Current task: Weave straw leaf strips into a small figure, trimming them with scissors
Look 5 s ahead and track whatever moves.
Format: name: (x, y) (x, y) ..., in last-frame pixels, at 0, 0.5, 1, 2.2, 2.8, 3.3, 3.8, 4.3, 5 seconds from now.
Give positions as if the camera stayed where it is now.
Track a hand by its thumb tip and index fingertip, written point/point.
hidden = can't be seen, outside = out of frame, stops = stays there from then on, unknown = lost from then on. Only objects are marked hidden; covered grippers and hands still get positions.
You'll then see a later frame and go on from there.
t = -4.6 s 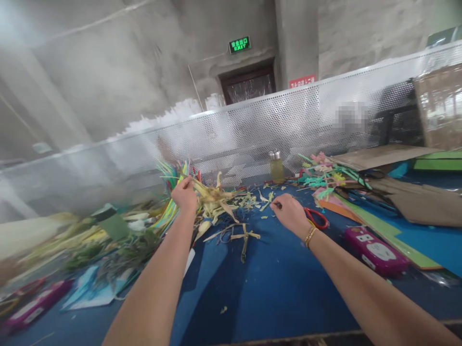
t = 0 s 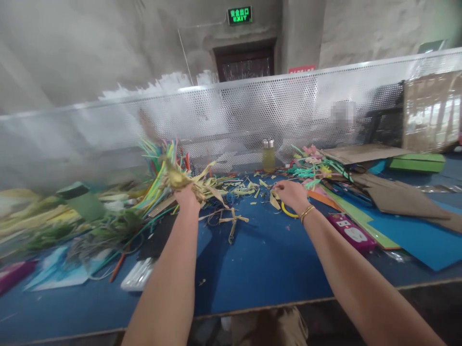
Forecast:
tangled bunch of dried corn husks: (186, 182) (202, 180) (201, 185) stops
narrow corn husk strip: (274, 198) (268, 180) (252, 187) (251, 188) (251, 185) (251, 183) (248, 186) (245, 184) (243, 188)
left hand: (193, 182)/(187, 182) (220, 179)/(205, 168) (255, 191)/(249, 192) (249, 185)/(245, 186) (246, 182)/(242, 184) (245, 182)/(241, 183) (242, 178)/(235, 182) (227, 171)/(228, 175) (241, 180)/(244, 181)
right hand: (277, 190)/(274, 190) (270, 185)/(270, 181) (255, 193)/(259, 193) (257, 191)/(263, 193) (261, 185)/(260, 183) (257, 189)/(258, 184) (258, 188)/(260, 194) (257, 190)/(260, 200) (254, 192)/(254, 201)

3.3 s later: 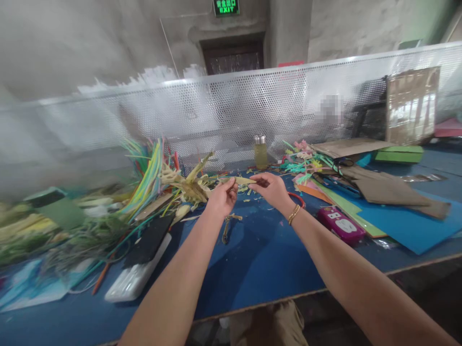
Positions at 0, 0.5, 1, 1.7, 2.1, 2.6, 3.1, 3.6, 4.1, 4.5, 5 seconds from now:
left hand: (236, 179)/(233, 181) (233, 175)/(226, 180) (217, 168)/(218, 173) (232, 177)/(236, 178) (248, 183)/(249, 185) (249, 187)/(246, 188) (242, 180)/(240, 182) (242, 180)/(240, 181) (240, 180)/(238, 182) (223, 176)/(222, 178) (244, 181)/(241, 186)
right hand: (249, 186)/(250, 181) (251, 185)/(252, 191) (250, 187)/(253, 197) (246, 189)/(246, 199) (247, 190)/(247, 191) (250, 188)/(247, 190) (250, 187)/(245, 187) (253, 181)/(252, 185) (249, 190)/(247, 190) (246, 192)/(247, 195) (248, 190)/(251, 194)

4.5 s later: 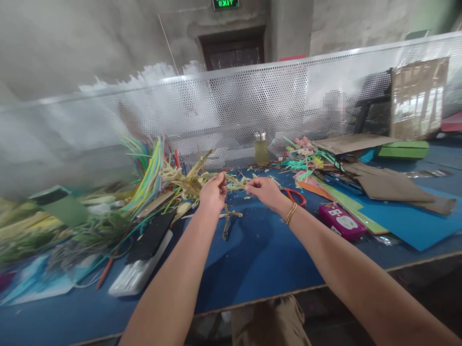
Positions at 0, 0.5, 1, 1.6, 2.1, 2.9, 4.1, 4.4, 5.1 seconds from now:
narrow corn husk strip: (236, 183) (247, 183) (240, 186) (230, 198) (234, 189) (230, 191) (240, 193) (239, 195) (233, 193)
small cross-shaped straw figure: (227, 219) (227, 219) (227, 219) (235, 207) (239, 196) (234, 198) (240, 203) (239, 205) (235, 204)
left hand: (223, 173)/(222, 175) (244, 178)/(241, 183) (235, 182)/(232, 187) (240, 205)/(237, 205) (238, 193)/(239, 195) (234, 192)/(231, 196) (241, 193)/(241, 198) (243, 196)/(239, 201) (237, 193)/(232, 199)

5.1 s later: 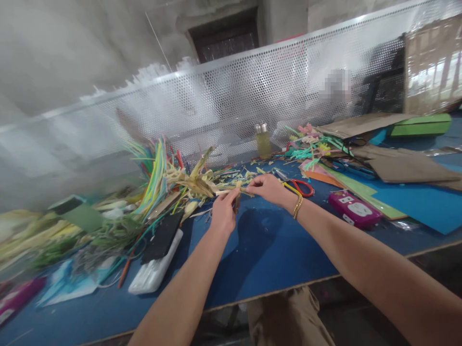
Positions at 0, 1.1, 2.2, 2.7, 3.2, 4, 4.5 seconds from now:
tangled bunch of dried corn husks: (195, 179) (195, 179) (195, 179) (195, 179) (195, 179) (208, 177) (207, 173)
narrow corn husk strip: (238, 188) (237, 189) (241, 191) (215, 191) hidden hidden hidden
small cross-shaped straw figure: (238, 199) (236, 197) (245, 198) (238, 211) stops
left hand: (241, 188)/(237, 194) (238, 190)/(234, 196) (247, 192)/(243, 195) (222, 189)/(215, 187) (196, 209)/(188, 201) (211, 205)/(212, 201) (206, 207)/(211, 205)
right hand: (246, 190)/(251, 195) (245, 185)/(253, 196) (253, 182)/(254, 186) (263, 181)/(263, 180) (261, 179)/(261, 181) (240, 190)/(235, 189) (224, 167)/(222, 168)

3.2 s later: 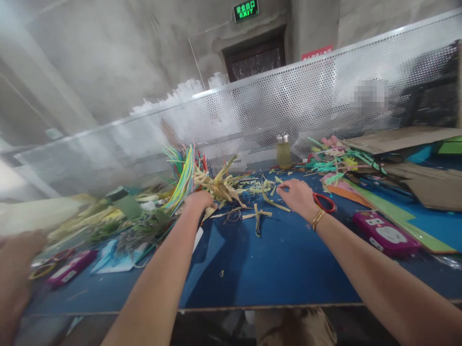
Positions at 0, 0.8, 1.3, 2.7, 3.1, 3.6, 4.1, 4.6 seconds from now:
tangled bunch of dried corn husks: (219, 185) (231, 183) (230, 178) (237, 179) (247, 174) stops
corn husk bundle with blue band: hidden hidden (214, 193) (222, 191) (224, 189) (220, 186) stops
left hand: (216, 210)/(210, 202) (230, 208)/(231, 205) (225, 210)/(230, 208) (217, 203)/(219, 200) (218, 201)/(218, 200) (215, 198)/(213, 198) (211, 196)/(210, 197) (212, 193)/(211, 194)
right hand: (280, 189)/(279, 190) (258, 197)/(254, 195) (245, 174)/(243, 175) (226, 184)/(222, 176) (251, 180)/(251, 185) (237, 177)/(235, 166) (231, 201)/(232, 202) (226, 200)/(226, 199)

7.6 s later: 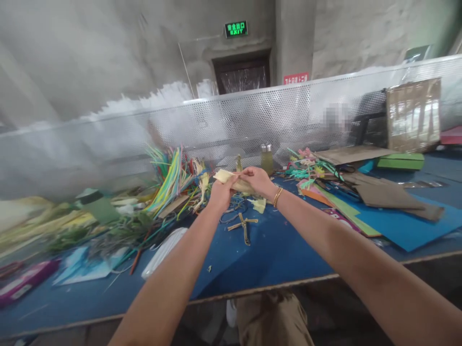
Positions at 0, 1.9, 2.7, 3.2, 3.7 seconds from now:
wide pale corn husk leaf: (230, 180) (261, 187) (250, 195) (246, 194) (230, 190)
left hand: (240, 177)/(237, 174) (223, 171)/(215, 174) (244, 193)/(243, 192) (248, 192)/(244, 193) (243, 189)/(238, 190)
right hand: (239, 176)/(240, 177) (266, 192)/(267, 193) (261, 192)/(258, 194) (261, 189)/(259, 191) (288, 203)/(291, 197)

